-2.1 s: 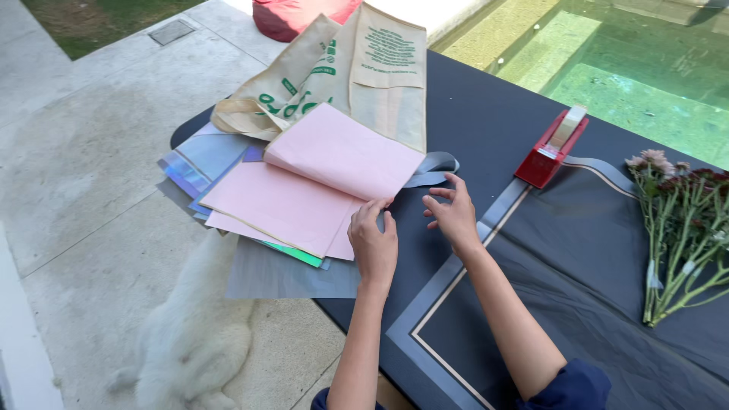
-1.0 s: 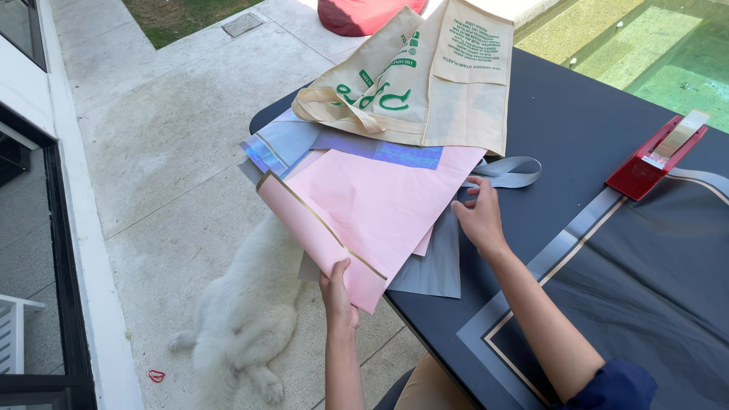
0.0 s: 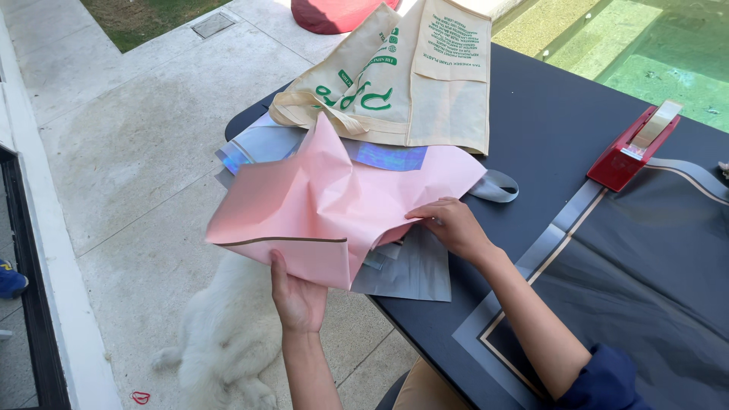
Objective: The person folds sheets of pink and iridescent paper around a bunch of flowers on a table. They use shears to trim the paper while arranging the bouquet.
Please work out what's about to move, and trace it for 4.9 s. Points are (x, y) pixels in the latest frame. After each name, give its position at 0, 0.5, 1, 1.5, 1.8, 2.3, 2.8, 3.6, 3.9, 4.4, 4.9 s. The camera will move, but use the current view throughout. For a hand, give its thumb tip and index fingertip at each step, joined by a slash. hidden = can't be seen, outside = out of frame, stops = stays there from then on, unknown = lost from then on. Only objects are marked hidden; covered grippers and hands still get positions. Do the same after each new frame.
pink wrapping sheet with gold trim: (330, 199) (414, 161) outside outside outside outside outside outside outside outside outside
left hand: (266, 241)/(289, 223) (313, 240)/(364, 161) (527, 182)/(540, 166) outside outside outside outside (593, 180)/(601, 167) (587, 178)/(601, 185) (605, 227)/(602, 204) (606, 225)/(601, 205)
right hand: (422, 219)/(407, 218) (470, 193)/(461, 192) (668, 220)/(655, 221) outside outside outside outside outside outside outside outside

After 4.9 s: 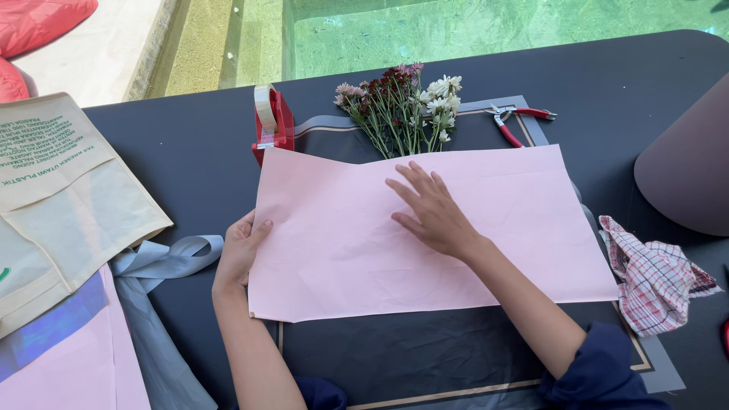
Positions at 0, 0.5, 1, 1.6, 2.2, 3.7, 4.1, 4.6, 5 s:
pink wrapping sheet with gold trim: (416, 236) (421, 231) (426, 232) (421, 237) (430, 242) (439, 235) (436, 237) (425, 240) (412, 241)
left hand: (278, 220)/(271, 203) (287, 228)/(283, 199) (295, 235)/(292, 202) (293, 249)/(293, 212) (308, 286)/(336, 247) (366, 297)/(348, 273) (328, 307)/(313, 287) (284, 289)/(276, 275) (317, 265)/(327, 251)
right hand: (391, 215)/(385, 182) (358, 242)/(350, 213) (356, 240)/(349, 213) (345, 242)/(339, 215) (376, 187)/(368, 180) (387, 197)/(381, 172) (391, 188)/(389, 167) (368, 213)/(365, 192) (350, 209)/(341, 205)

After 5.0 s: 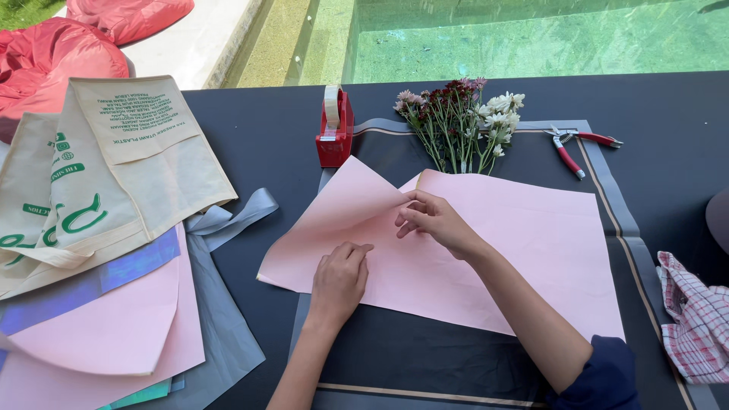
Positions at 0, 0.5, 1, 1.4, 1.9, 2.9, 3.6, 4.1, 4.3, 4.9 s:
left hand: (360, 259)/(371, 248) (372, 225)/(378, 214) (362, 244)/(356, 220) (325, 239)/(328, 230) (266, 246)/(266, 253) (273, 271)/(274, 259) (293, 258)/(308, 258) (403, 268)/(397, 227) stops
right hand: (400, 211)/(391, 206) (408, 195)/(403, 203) (391, 200)/(377, 199) (394, 204)/(390, 195) (409, 255)/(387, 222) (422, 264)/(398, 247) (420, 272)/(401, 265) (420, 271)/(405, 238) (419, 254)/(417, 229) (552, 198)/(579, 175)

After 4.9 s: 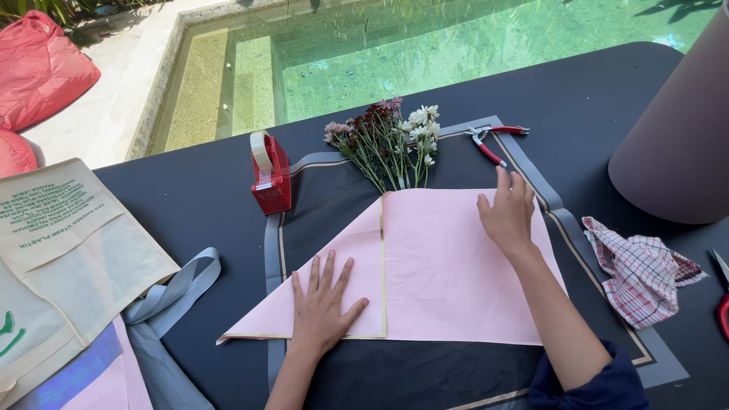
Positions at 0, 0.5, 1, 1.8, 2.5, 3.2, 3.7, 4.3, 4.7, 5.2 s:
pink wrapping sheet with gold trim: (416, 268) (412, 271) (402, 277) (396, 279) (386, 284) (386, 283) (384, 281) (385, 281) (386, 281) (384, 290)
left hand: (366, 299)/(351, 259) (367, 302)/(349, 261) (370, 309)/(347, 255) (378, 309)/(364, 260) (380, 315)/(370, 264) (380, 313)/(370, 264) (380, 311)/(375, 261) (401, 318)/(391, 274) stops
right hand: (483, 195)/(499, 169) (502, 201)/(523, 173) (462, 244)/(445, 234) (414, 305)/(398, 283) (399, 326)/(388, 279) (403, 330)/(388, 281) (403, 330)/(388, 283) (404, 328)/(389, 282) (450, 296)/(439, 263) (361, 207)/(371, 207)

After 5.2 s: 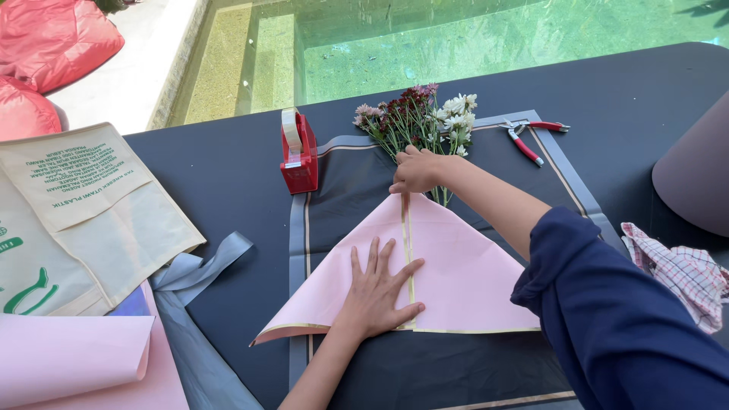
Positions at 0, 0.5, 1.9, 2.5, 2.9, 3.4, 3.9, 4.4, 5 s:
pink wrapping sheet with gold trim: (408, 276) (410, 269) (458, 247) (474, 229) (475, 249) (458, 260) (456, 273) stops
left hand: (426, 306)/(421, 261) (421, 305)/(424, 259) (450, 281)/(446, 238) (437, 256)/(456, 231) (425, 228)/(451, 230) (481, 281)/(452, 250) (482, 308)/(457, 271) stops
right hand: (389, 191)/(399, 192) (402, 199)/(392, 189) (495, 191)/(501, 179) (559, 227)/(572, 225) (531, 299)/(535, 309) (477, 241)/(467, 243) (418, 205)/(458, 160) (426, 205)/(443, 193) (428, 207)/(449, 183)

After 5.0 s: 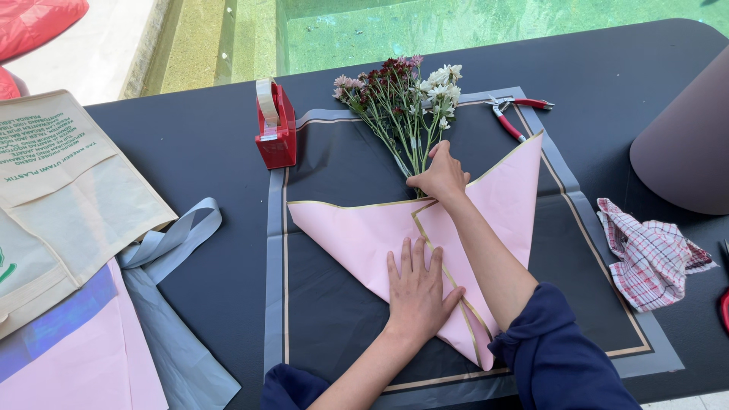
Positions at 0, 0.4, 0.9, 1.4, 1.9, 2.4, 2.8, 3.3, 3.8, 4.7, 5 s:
pink wrapping sheet with gold trim: (435, 253) (428, 222) (421, 183) (420, 186) (428, 182) (428, 182) (428, 182) (429, 185) (431, 184) (426, 183) (426, 180)
red-handled pruning shears: (511, 109) (511, 109) (511, 109) (511, 109) (511, 109) (523, 94) (557, 92) stops
left hand: (462, 287)/(437, 248) (453, 258)/(432, 221) (440, 208)/(422, 186) (422, 204)/(412, 183) (434, 202)/(428, 176) (431, 204)/(427, 177) (418, 201)/(402, 169) (426, 196)/(383, 167) (422, 189)/(386, 164) (452, 208)/(405, 166) (451, 208)/(397, 173)
right hand: (410, 183)/(432, 159) (407, 167)/(433, 141) (414, 179)/(436, 155) (418, 182)/(441, 158) (515, 130)/(536, 100) (539, 118)/(540, 121) (525, 119)/(532, 98) (449, 171)/(459, 147) (449, 164)/(462, 143) (451, 162)/(462, 143) (474, 170)/(475, 167)

